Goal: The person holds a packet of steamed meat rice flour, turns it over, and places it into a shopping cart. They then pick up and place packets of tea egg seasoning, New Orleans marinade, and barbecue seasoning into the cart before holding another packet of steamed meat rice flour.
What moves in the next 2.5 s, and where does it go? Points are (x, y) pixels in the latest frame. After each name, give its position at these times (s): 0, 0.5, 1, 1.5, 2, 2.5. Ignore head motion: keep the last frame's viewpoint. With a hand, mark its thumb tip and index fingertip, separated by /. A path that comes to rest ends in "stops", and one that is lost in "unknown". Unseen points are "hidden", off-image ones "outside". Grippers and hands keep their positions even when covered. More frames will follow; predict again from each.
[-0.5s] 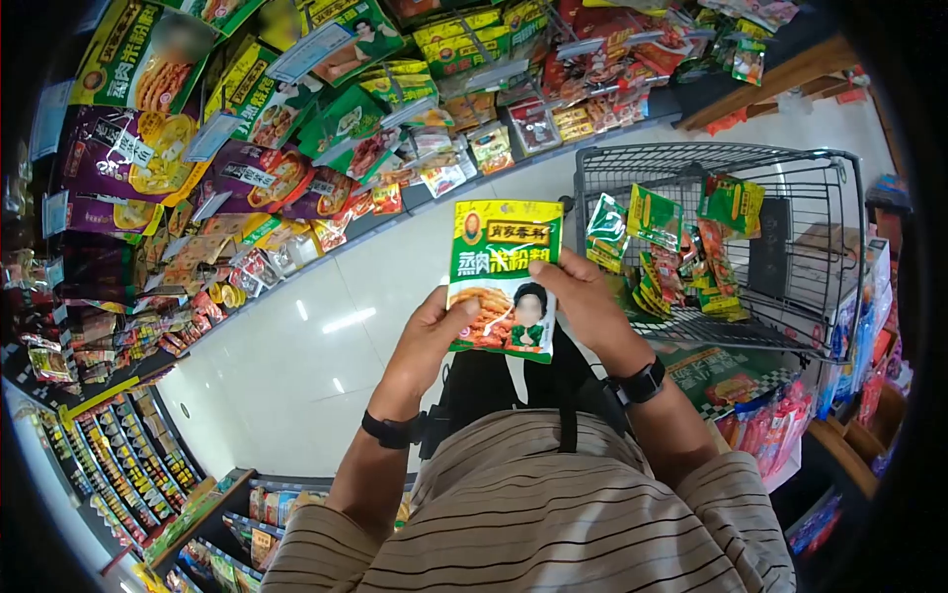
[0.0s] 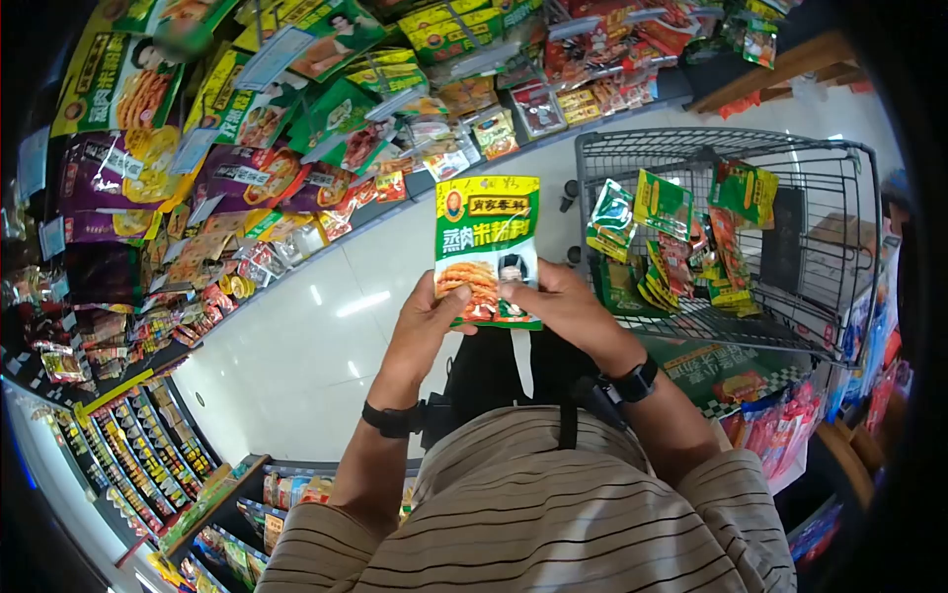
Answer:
green and yellow steamed meat rice flour packet: (487, 252) (530, 248) (561, 250) (513, 242) (434, 241) (375, 239)
left hand: (466, 288)/(469, 272) (500, 298)/(507, 291) (534, 291)/(534, 285) (488, 300)/(495, 284) (421, 288)/(433, 270) (361, 269)/(374, 255)
right hand: (504, 289)/(497, 279) (549, 286)/(536, 271) (567, 302)/(552, 284) (536, 291)/(523, 288) (454, 288)/(449, 283) (391, 272)/(394, 273)

